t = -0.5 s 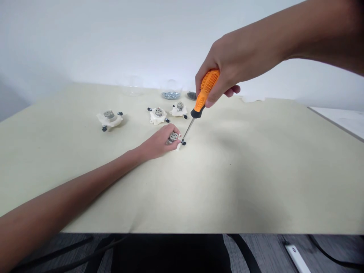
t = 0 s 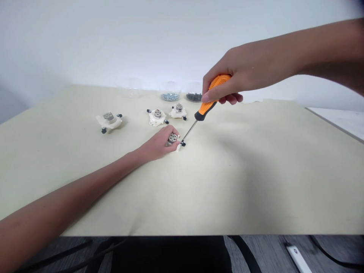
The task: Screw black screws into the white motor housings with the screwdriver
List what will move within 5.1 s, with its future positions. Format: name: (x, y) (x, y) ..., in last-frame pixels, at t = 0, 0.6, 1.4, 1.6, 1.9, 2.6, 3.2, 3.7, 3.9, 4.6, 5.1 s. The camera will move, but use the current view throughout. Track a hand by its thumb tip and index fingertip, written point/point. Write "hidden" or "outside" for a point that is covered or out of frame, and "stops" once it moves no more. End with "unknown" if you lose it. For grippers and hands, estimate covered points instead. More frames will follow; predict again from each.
orange and black screwdriver: (206, 107) (210, 109) (201, 107) (202, 107) (206, 109) (202, 134) stops
left hand: (178, 142)/(178, 138) (179, 142)/(178, 137) (180, 141)/(178, 138) (179, 141)/(178, 138) (179, 140)/(178, 138) (173, 126)/(172, 131) (180, 134)/(179, 139) (176, 131)/(177, 138) (176, 132)/(177, 138) (177, 132)/(177, 138) (180, 135)/(179, 138)
right hand: (204, 101)/(211, 101) (218, 106)/(210, 95) (202, 108)/(204, 97) (201, 107)/(204, 99) (210, 106)/(212, 100) (196, 138)/(196, 130) (187, 140)/(189, 144) (189, 141)/(187, 138) (189, 140)/(186, 137) (188, 140)/(186, 138) (191, 146)/(190, 146)

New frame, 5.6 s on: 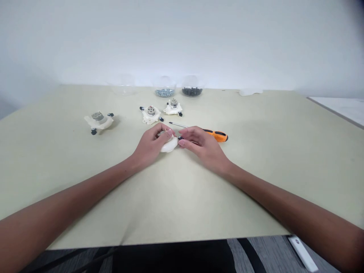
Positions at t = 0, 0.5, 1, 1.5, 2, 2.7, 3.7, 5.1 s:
white motor housing: (168, 143) (169, 147) (169, 142) (165, 142) (167, 149) (167, 151) (169, 140) (195, 139)
left hand: (172, 131)/(173, 137) (173, 135)/(174, 140) (171, 131)/(173, 136) (170, 130)/(171, 137) (174, 137)/(173, 143) (175, 136)/(175, 145) (169, 127)/(169, 133) (184, 141)/(190, 133)
right hand: (180, 141)/(180, 135) (185, 142)/(180, 139) (185, 137)/(181, 140) (187, 141)/(185, 135) (180, 149)/(180, 145) (182, 148)/(182, 145) (186, 139)/(183, 130) (198, 128)/(193, 129)

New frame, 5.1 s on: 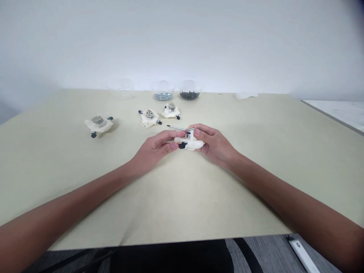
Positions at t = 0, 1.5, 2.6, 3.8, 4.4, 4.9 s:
left hand: (180, 143)/(186, 135) (183, 150)/(187, 136) (181, 146)/(185, 142) (180, 143)/(171, 142) (177, 144)/(172, 145) (179, 144)/(175, 143)
right hand: (194, 131)/(189, 131) (192, 135)/(189, 134) (194, 133)/(188, 133) (187, 140)/(185, 136) (187, 139)/(193, 141) (188, 141)/(191, 140)

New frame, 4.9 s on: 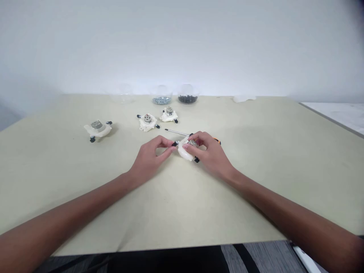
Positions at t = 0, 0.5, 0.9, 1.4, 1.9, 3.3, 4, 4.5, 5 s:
left hand: (175, 148)/(172, 147) (171, 143)/(173, 143) (171, 142)/(172, 144) (169, 142)/(171, 145) (168, 142)/(171, 146) (173, 152)/(171, 148) (172, 152)/(179, 142) (171, 149)/(176, 139) (174, 152)/(180, 139)
right hand: (184, 145)/(188, 144) (184, 149)/(181, 144) (184, 151)/(180, 145) (183, 152)/(179, 147) (183, 152)/(179, 147) (185, 148)/(183, 137) (187, 146)/(186, 139) (199, 143)/(183, 132) (193, 144)/(184, 135)

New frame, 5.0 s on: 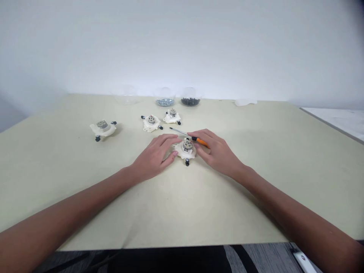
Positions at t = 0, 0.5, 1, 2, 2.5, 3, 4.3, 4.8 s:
white motor housing: (187, 149) (175, 151) (173, 151) (171, 153) (173, 156) (172, 156) (172, 158) (180, 167)
left hand: (177, 153)/(183, 141) (182, 157)/(182, 143) (171, 140)/(176, 140) (171, 139)/(179, 145) (174, 141)/(182, 147) (170, 140)/(179, 143) (170, 139)/(180, 146) (181, 155)/(191, 157)
right hand: (196, 145)/(187, 136) (190, 152)/(185, 142) (189, 151)/(186, 147) (191, 159)/(188, 156) (190, 162)/(189, 160) (189, 160)/(183, 150) (191, 163)/(178, 147) (189, 173)/(175, 149)

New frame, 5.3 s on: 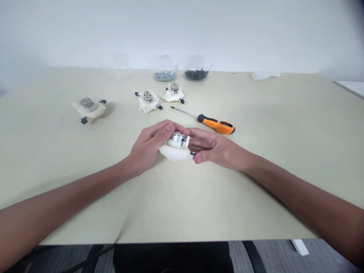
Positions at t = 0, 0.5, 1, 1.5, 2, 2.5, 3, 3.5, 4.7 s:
white motor housing: (176, 148) (173, 141) (171, 139) (175, 142) (177, 145) (176, 146) (177, 144) (175, 137) (175, 136)
left hand: (176, 124)/(188, 132) (172, 120)/(184, 129) (171, 119)/(183, 128) (177, 122)/(188, 132) (179, 125)/(192, 135) (174, 124)/(186, 133) (172, 123)/(183, 130) (168, 120)/(178, 123) (182, 144)/(183, 114)
right hand: (193, 160)/(176, 134) (192, 156)/(179, 136) (192, 154)/(180, 134) (191, 159)/(182, 136) (199, 157)/(187, 139) (192, 153)/(179, 134) (197, 149)/(180, 128) (191, 141)/(190, 137) (195, 136)/(196, 134)

